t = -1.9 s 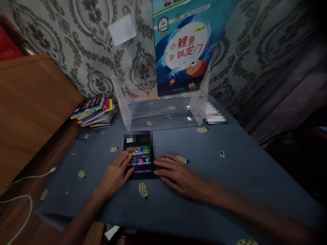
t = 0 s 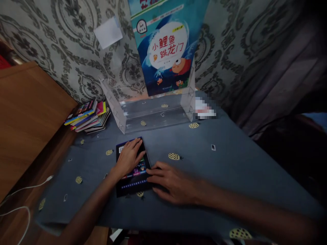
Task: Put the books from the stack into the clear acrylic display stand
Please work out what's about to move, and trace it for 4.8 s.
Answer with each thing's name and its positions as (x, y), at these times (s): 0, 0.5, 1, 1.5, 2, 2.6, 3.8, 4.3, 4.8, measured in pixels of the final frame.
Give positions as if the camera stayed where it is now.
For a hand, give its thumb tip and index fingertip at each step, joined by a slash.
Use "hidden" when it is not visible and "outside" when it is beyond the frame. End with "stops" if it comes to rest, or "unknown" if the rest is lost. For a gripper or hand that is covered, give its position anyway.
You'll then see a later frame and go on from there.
dark blue military sports magazine: (133, 167) (128, 168) (128, 167) (128, 168) (127, 171) (146, 153) (150, 163) (134, 162) (135, 160)
left hand: (144, 151)/(143, 141) (149, 160)/(149, 151) (146, 156)/(146, 153) (136, 152)/(134, 146) (130, 149)/(127, 151) (124, 164)/(132, 159) (133, 150)/(138, 144) (156, 156)/(151, 145) (155, 156)/(154, 151)
right hand: (154, 189)/(145, 187) (151, 194)/(140, 196) (164, 145)/(156, 140) (157, 156)/(148, 155) (156, 158)/(149, 151) (174, 161)/(161, 158) (158, 148)/(152, 139) (163, 141)/(155, 138) (165, 141)/(157, 138)

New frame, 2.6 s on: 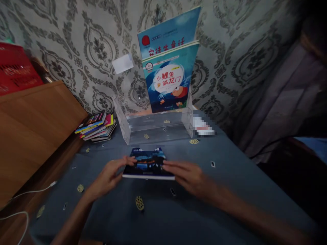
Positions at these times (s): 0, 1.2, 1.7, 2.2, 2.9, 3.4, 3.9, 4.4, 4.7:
dark blue military sports magazine: (148, 163) (151, 175) (136, 173) (137, 171) (137, 173) (132, 169) (135, 164) stops
left hand: (128, 172)/(135, 168) (136, 161)/(141, 156) (157, 168)/(152, 158) (157, 168)/(156, 164) (156, 167)/(154, 163) (143, 158)/(144, 151) (142, 155)/(145, 150) (145, 190)/(149, 177) (143, 188)/(148, 180)
right hand: (174, 172)/(162, 169) (159, 161)/(154, 151) (164, 154)/(157, 151) (166, 154)/(159, 151) (161, 166)/(155, 164) (148, 157)/(143, 155) (148, 150)/(144, 148) (148, 151)/(143, 149) (151, 157)/(143, 155)

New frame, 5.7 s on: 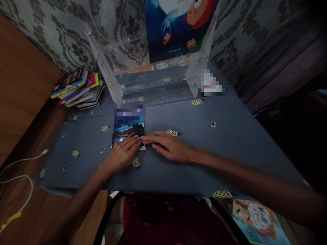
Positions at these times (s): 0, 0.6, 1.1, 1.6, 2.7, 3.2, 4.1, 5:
dark blue military sports magazine: (129, 127) (128, 129) (128, 132) (128, 130) (158, 102) (158, 105) (158, 105) outside
left hand: (137, 148)/(144, 144) (114, 155)/(118, 147) (138, 154)/(142, 147) (117, 123)/(114, 117) (141, 103)/(144, 94) (141, 104)/(142, 98) (142, 106)/(141, 102) (158, 13)/outside
right hand: (152, 145)/(138, 139) (150, 151)/(139, 149) (150, 151)/(140, 148) (142, 135)/(136, 130) (180, 101)/(172, 96) (182, 106)/(176, 92) (184, 108)/(178, 89) outside

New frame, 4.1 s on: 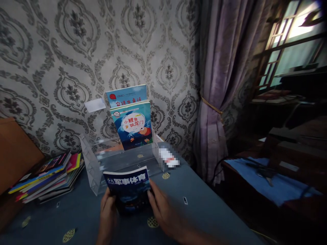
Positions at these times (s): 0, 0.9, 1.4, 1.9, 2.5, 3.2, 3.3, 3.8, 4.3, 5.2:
dark blue military sports magazine: (130, 191) (135, 134) (142, 138) (141, 142) stops
left hand: (116, 193)/(116, 188) (123, 142)/(125, 136) (128, 144)/(131, 139) (131, 148)/(128, 143) (130, 145)/(118, 137) (129, 144)/(121, 136) stops
right hand: (149, 193)/(143, 175) (150, 135)/(144, 130) (152, 138)/(148, 134) (154, 140)/(152, 133) (155, 137)/(152, 131) (153, 137)/(150, 129) stops

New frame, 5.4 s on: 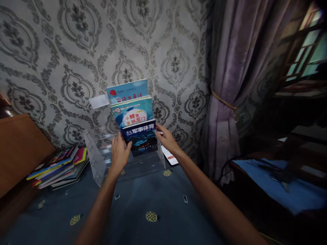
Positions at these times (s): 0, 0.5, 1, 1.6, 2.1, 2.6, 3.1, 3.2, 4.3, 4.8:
left hand: (129, 141)/(122, 130) (129, 139)/(125, 137) (129, 142)/(129, 144) (128, 141)/(129, 143) (129, 142)/(129, 141) (118, 137)/(121, 136) (118, 136)/(120, 135) (120, 135)/(122, 134) (120, 137)/(123, 137) (116, 125)/(115, 122)
right hand: (154, 132)/(152, 123) (156, 132)/(158, 132) (156, 133)/(155, 131) (154, 134)/(153, 131) (149, 135)/(149, 134) (145, 138)/(147, 139) (161, 121)/(161, 122) (157, 124)/(156, 123) (153, 130)/(150, 128) (154, 120)/(149, 117)

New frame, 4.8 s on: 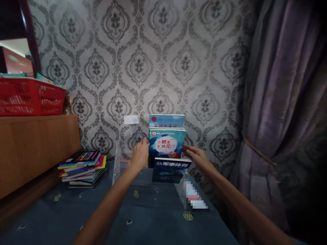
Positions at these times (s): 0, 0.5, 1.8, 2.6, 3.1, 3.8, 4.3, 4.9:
black and purple magazine: (82, 158) (82, 158) (83, 158) (83, 160) (80, 167) (68, 198) (70, 211) (83, 239)
left hand: (148, 145)/(146, 141) (147, 144)/(149, 144) (95, 161)/(92, 156) (90, 166)/(89, 162) (70, 188)/(79, 178) (61, 226)/(73, 210) (64, 236)/(74, 220) outside
right hand: (184, 151)/(178, 146) (182, 153)/(177, 150) (189, 215)/(185, 210) (161, 239)/(155, 238) (159, 239)/(155, 240) outside unknown

